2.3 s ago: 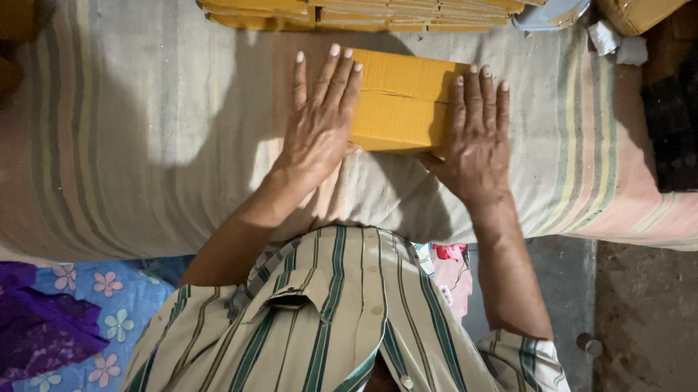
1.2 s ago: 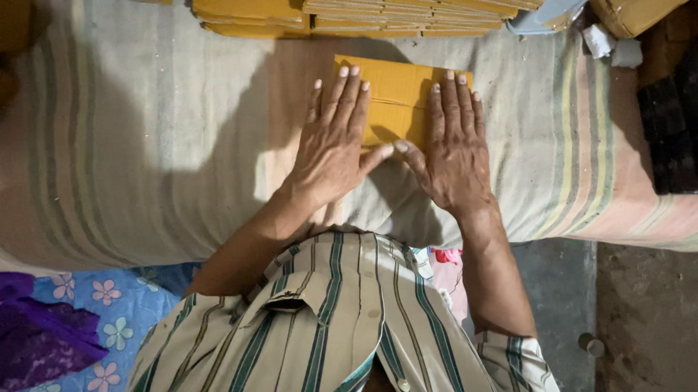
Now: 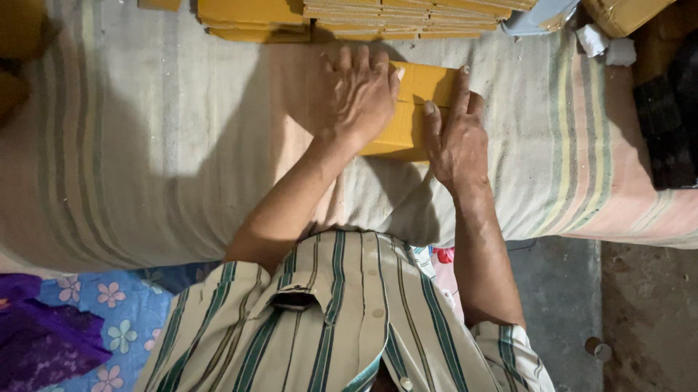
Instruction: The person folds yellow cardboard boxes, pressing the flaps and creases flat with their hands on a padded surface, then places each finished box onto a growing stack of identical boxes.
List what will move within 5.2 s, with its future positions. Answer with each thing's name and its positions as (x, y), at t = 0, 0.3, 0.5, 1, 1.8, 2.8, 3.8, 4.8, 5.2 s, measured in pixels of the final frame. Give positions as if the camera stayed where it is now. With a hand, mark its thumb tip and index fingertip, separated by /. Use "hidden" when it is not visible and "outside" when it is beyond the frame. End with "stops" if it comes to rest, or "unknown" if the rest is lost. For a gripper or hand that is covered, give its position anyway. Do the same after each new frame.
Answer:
left hand: (395, 71)/(378, 62) (398, 69)/(383, 55) (398, 69)/(383, 59) (383, 60)/(379, 56) (404, 114)/(402, 62) (372, 148)/(375, 83) (371, 124)/(390, 80) (387, 98)/(385, 62) (387, 69)/(389, 51)
right hand: (430, 108)/(468, 74) (444, 68)/(445, 61) (423, 61)/(433, 69) (401, 69)/(412, 65) (384, 133)/(424, 59) (409, 131)/(416, 77) (398, 119)/(403, 77) (404, 96)/(410, 66) (401, 60)/(405, 46)

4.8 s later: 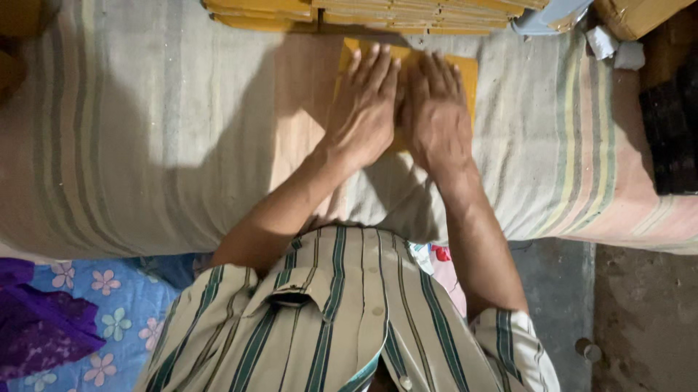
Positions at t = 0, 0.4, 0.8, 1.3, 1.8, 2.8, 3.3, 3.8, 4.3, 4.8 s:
left hand: (392, 93)/(392, 56) (392, 64)/(395, 46) (395, 44)/(389, 44) (392, 46)/(395, 37) (385, 36)/(397, 15) (391, 32)/(390, 42) (395, 43)/(390, 53) (390, 46)/(385, 52) (401, 47)/(388, 46) (396, 59)/(388, 24)
right hand: (410, 92)/(417, 62) (407, 55)/(412, 41) (402, 33)/(406, 34) (414, 42)/(427, 51) (401, 47)/(411, 57) (419, 53)/(428, 56) (417, 48)/(423, 64) (415, 55)/(422, 59) (416, 51)/(432, 55) (417, 61)/(437, 28)

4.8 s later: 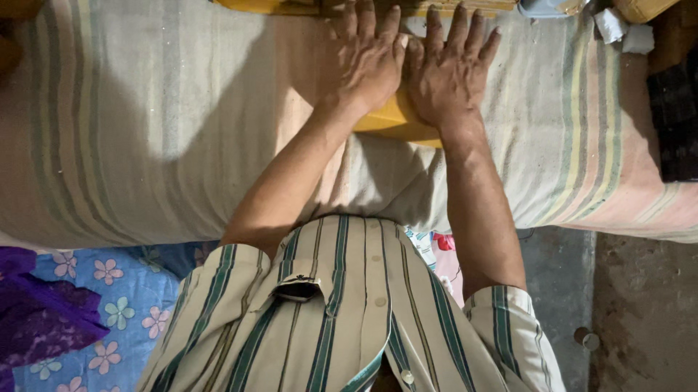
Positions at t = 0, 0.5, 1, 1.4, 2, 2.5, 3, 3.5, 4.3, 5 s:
left hand: (399, 44)/(391, 7) (401, 41)/(391, 2) (400, 46)/(392, 5) (398, 87)/(410, 45) (387, 108)/(401, 65) (387, 109)/(409, 62) (367, 77)/(366, 53) (350, 54)/(344, 23) (381, 22)/(375, 23) (397, 3)/(399, 8)
right hand: (420, 46)/(441, 11) (422, 48)/(445, 12) (423, 54)/(448, 19) (398, 92)/(418, 48) (396, 112)/(417, 69) (404, 117)/(420, 71) (450, 99)/(450, 86) (456, 78)/(480, 54) (458, 42)/(466, 53) (399, 37)/(409, 41)

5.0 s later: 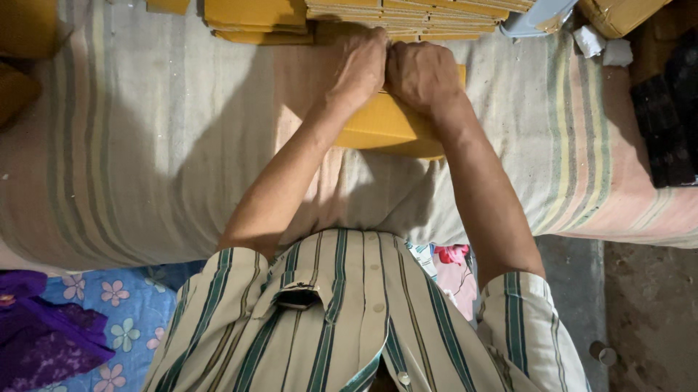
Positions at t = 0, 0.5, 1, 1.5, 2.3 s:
left hand: (388, 29)/(390, 33) (384, 52)/(388, 50) (388, 47)/(375, 64) (393, 51)/(388, 60) (397, 55)/(386, 65)
right hand: (390, 60)/(400, 63) (423, 48)/(431, 59) (424, 61)/(428, 63) (414, 57)/(428, 70) (405, 52)/(414, 67)

